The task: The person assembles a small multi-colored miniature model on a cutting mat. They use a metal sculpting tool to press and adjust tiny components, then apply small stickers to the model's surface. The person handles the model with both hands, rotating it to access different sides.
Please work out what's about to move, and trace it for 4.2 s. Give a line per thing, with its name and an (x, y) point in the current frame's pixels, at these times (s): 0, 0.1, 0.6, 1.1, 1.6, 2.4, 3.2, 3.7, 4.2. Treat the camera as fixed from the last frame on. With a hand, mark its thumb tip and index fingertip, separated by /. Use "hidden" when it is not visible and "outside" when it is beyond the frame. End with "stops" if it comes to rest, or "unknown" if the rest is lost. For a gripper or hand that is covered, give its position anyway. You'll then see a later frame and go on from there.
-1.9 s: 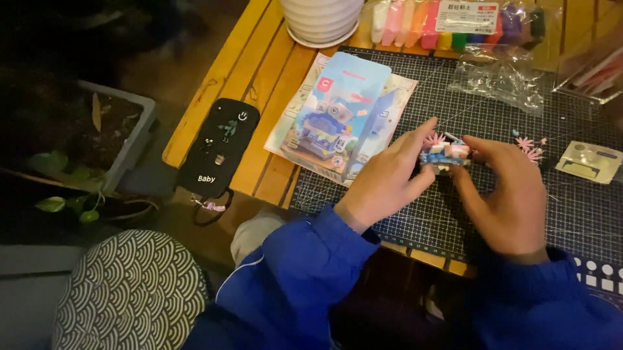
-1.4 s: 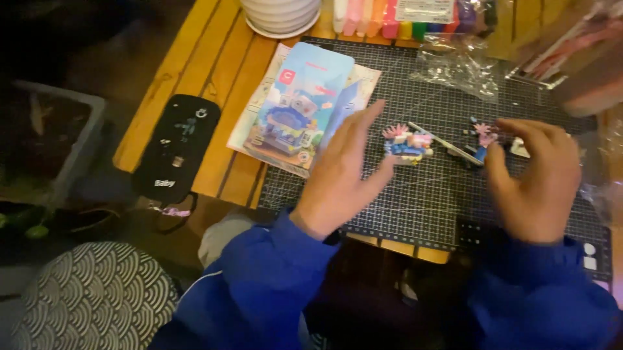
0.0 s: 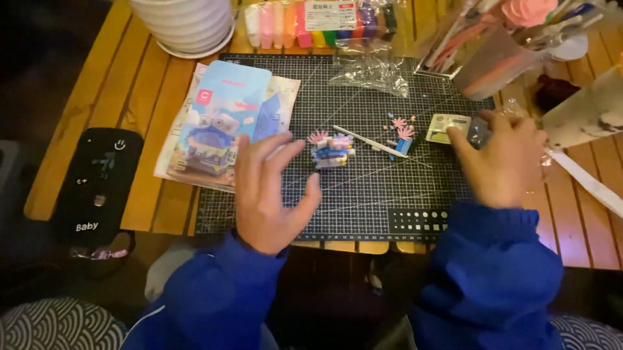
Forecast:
small cream sticker sheet: (447, 128) (448, 129) (450, 144) (394, 191) (360, 197) (309, 213) (321, 209) (323, 208) (296, 195)
left hand: (312, 173)/(300, 148) (324, 175)/(315, 149) (349, 188)/(347, 165) (370, 190)/(381, 177) (354, 190)/(364, 184) (323, 198)/(330, 190) (326, 198)/(331, 190) (328, 197)/(331, 192) (298, 184)/(299, 167)
right hand: (452, 126)/(483, 115) (445, 129)/(472, 118) (463, 143)/(478, 129) (400, 184)/(391, 164) (370, 188)/(371, 176) (339, 193)/(335, 193) (347, 189)/(348, 190) (349, 191)/(352, 196) (355, 180)/(355, 182)

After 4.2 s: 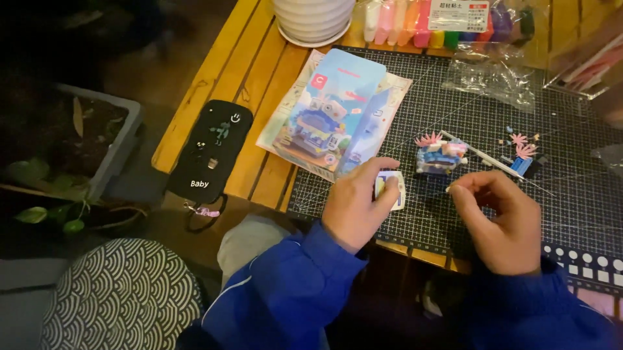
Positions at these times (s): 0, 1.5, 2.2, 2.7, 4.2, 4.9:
multi-colored miniature block model: (440, 156) (440, 156) (440, 156) (436, 156) (440, 170) (440, 179)
small cream sticker sheet: (391, 191) (392, 197) (372, 170) stops
tiny sticker: (449, 190) (433, 188) (456, 170) (461, 165) (465, 170) (461, 174)
left hand: (392, 180)/(395, 164) (428, 185)/(429, 185) (438, 170)/(415, 136) (430, 172)/(421, 123) (433, 182)/(431, 153) (436, 192)/(439, 156)
right hand: (455, 188)/(455, 191) (432, 194)/(437, 186) (462, 173)/(459, 174) (475, 173)/(464, 170) (474, 175)/(469, 177) (471, 176)/(466, 180)

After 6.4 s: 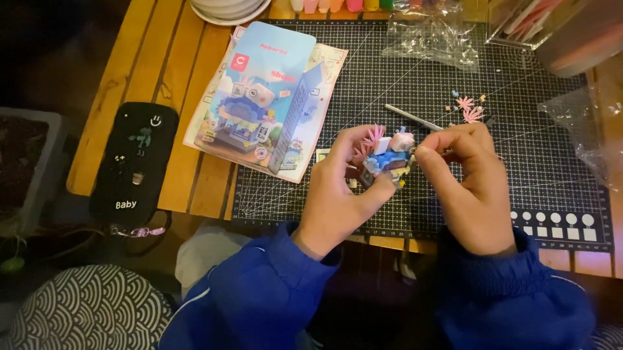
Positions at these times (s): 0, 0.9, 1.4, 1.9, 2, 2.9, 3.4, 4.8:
tiny sticker: (413, 151) (413, 149) (412, 149) (412, 148) (411, 148) (412, 147) (410, 147) (444, 141)
left hand: (388, 178)/(382, 132) (389, 179)/(384, 132) (389, 180)/(384, 133) (389, 179)/(384, 133) (391, 180)/(384, 134) (390, 179)/(386, 132) (393, 182)/(387, 135) (390, 177)/(374, 110)
right hand: (423, 149)/(420, 156) (422, 148)/(418, 155) (421, 148)/(418, 155) (420, 149)/(419, 153) (420, 148)/(419, 155) (420, 148)/(419, 154) (419, 147)/(418, 152) (455, 140)/(454, 143)

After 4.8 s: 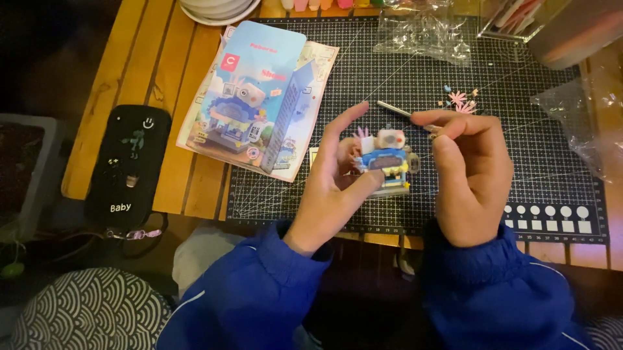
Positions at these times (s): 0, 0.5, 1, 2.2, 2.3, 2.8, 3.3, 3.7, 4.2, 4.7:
tiny sticker: (433, 136) (404, 145) (397, 143) (415, 137) (408, 142) (399, 143) stops
left hand: (381, 173)/(364, 107) (378, 173)/(383, 129) (380, 174)/(383, 132) (380, 174)/(387, 130) (380, 175)/(388, 131) stops
right hand: (444, 135)/(443, 137) (412, 146)/(412, 151) (403, 146)/(402, 149) (422, 137)/(420, 141) (416, 142)/(414, 147) (405, 146)/(404, 147) (406, 144)/(407, 145) stops

